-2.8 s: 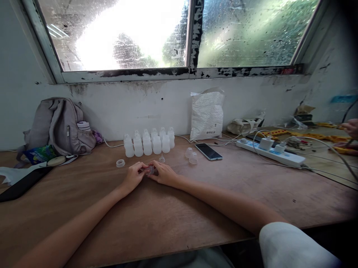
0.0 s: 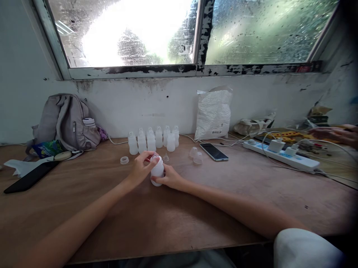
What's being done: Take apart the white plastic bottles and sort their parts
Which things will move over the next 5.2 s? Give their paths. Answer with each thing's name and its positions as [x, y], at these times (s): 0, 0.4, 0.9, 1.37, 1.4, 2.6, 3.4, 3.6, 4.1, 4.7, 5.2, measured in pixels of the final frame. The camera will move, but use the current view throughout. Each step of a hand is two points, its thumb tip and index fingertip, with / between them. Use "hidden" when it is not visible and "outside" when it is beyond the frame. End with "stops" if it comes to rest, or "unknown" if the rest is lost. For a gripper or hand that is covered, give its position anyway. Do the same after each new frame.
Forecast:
white plastic baby bottle: [157, 172] [157, 172] [158, 174] [158, 174] [158, 174] [158, 178] [156, 180] [157, 180] [156, 178] [158, 180] [159, 181]
screw ring with clear nipple fitted: [156, 159] [155, 158] [157, 160] [157, 160] [157, 160] [157, 161] [160, 160] [161, 160] [159, 157] [161, 161] [163, 162]
left hand: [157, 158]/[159, 156] [157, 158]/[159, 157] [162, 164]/[160, 158] [161, 165]/[159, 157] [161, 165]/[159, 157] [163, 171]/[161, 161] [160, 184]/[164, 183] [161, 182]/[164, 182] [161, 179]/[162, 179] [164, 184]/[163, 183] [164, 184]/[164, 183]
right hand: [153, 179]/[153, 171] [154, 178]/[154, 172] [155, 178]/[152, 167] [154, 179]/[152, 168] [155, 179]/[152, 168] [160, 166]/[156, 150] [165, 161]/[157, 154] [163, 161]/[156, 156] [167, 156]/[161, 152] [163, 164]/[157, 160] [166, 164]/[158, 157]

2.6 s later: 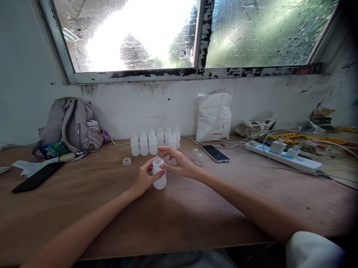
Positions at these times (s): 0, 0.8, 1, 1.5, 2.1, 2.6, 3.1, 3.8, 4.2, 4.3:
white plastic baby bottle: [159, 178] [158, 180] [158, 180] [157, 178] [159, 180] [160, 181] [160, 179] [162, 178] [149, 167] [151, 166]
screw ring with clear nipple fitted: [158, 162] [162, 161] [162, 161] [160, 158] [163, 161] [164, 163] [164, 162] [168, 165] [154, 156] [153, 155]
left hand: [164, 171]/[162, 162] [162, 184]/[165, 184] [163, 183]/[165, 183] [162, 180]/[163, 180] [166, 184]/[165, 183] [166, 185]/[165, 183] [166, 185]/[163, 183] [166, 185]/[166, 178] [156, 172]/[152, 162] [158, 170]/[153, 160]
right hand: [162, 167]/[157, 151] [166, 162]/[159, 155] [164, 162]/[157, 157] [168, 157]/[162, 153] [164, 165]/[158, 161] [167, 165]/[160, 158] [166, 168]/[159, 160] [158, 167]/[160, 166] [146, 156]/[149, 156] [145, 155]/[147, 156]

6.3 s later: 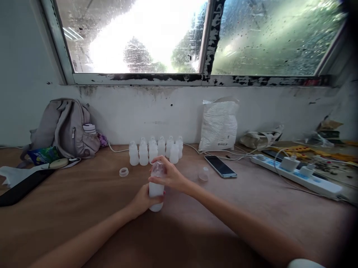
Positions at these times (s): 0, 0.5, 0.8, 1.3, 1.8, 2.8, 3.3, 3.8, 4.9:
white plastic baby bottle: [156, 195] [151, 185] [158, 188] [169, 188] [166, 192] [169, 208] [169, 207] [169, 198] [164, 154]
screw ring with clear nipple fitted: [157, 177] [167, 181] [174, 184] [184, 183] [182, 189] [189, 199] [188, 198] [185, 191] [163, 144]
clear dome cap: [158, 170] [173, 178] [181, 182] [190, 179] [187, 185] [194, 194] [193, 193] [190, 187] [163, 140]
left hand: [165, 197]/[163, 192] [150, 172]/[151, 170] [159, 172]/[158, 175] [170, 172]/[170, 175] [165, 174]/[164, 177] [166, 184]/[165, 191] [167, 185]/[167, 190] [166, 184]/[167, 183] [148, 183]/[153, 182]
right hand: [150, 180]/[151, 164] [166, 181]/[168, 172] [175, 185]/[174, 175] [187, 168]/[183, 175] [183, 172]/[183, 182] [194, 190]/[183, 195] [194, 189]/[183, 194] [189, 177]/[184, 182] [159, 145]/[164, 139]

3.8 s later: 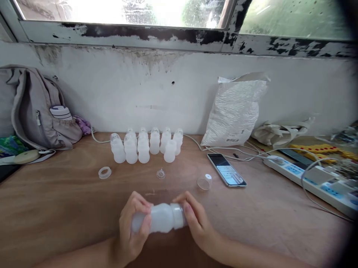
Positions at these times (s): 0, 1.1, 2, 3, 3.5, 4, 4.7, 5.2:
white plastic baby bottle: [154, 220] [156, 153] stops
screw ring with clear nipple fitted: [177, 216] [156, 140] stops
clear dome cap: [183, 216] [156, 136] stops
white screw ring: [105, 173] [105, 173] [105, 173] [156, 191] [154, 192] [159, 187] [159, 194] [161, 191]
clear silicone nipple: [161, 173] [161, 173] [161, 173] [156, 188] [154, 190] [159, 186] [159, 193] [161, 189]
left hand: [148, 214]/[149, 215] [126, 204]/[133, 201] [125, 190]/[130, 189] [159, 199]/[161, 185] [156, 201]/[158, 186] [158, 203]/[159, 181] [158, 192]/[157, 192] [160, 194]/[157, 190]
right hand: [184, 203]/[177, 206] [149, 144]/[156, 135] [166, 192]/[161, 183] [172, 202]/[168, 204] [164, 209]/[152, 195] [165, 204]/[159, 181] [161, 195]/[158, 190] [164, 196]/[159, 188]

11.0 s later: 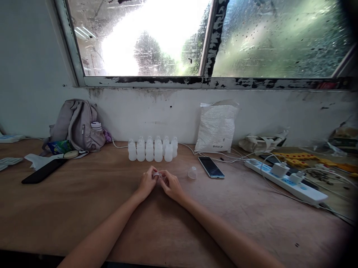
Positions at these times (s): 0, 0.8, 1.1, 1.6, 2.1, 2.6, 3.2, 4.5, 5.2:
white plastic baby bottle: [168, 153] [168, 153] [168, 153] [168, 153] [168, 153] [167, 153] [166, 160] [159, 182] [162, 188]
white screw ring: [157, 175] [159, 177] [159, 175] [159, 176] [157, 176] [157, 176] [155, 168] [161, 172] [164, 170]
clear silicone nipple: [157, 175] [159, 176] [159, 175] [159, 175] [157, 174] [157, 175] [155, 167] [161, 168] [166, 163]
left hand: [156, 175]/[158, 172] [160, 177]/[161, 170] [164, 179]/[162, 170] [162, 176]/[162, 174] [159, 177]/[158, 172] [159, 178]/[160, 173] [157, 169]/[156, 165] [168, 184]/[165, 167] [167, 185]/[170, 182]

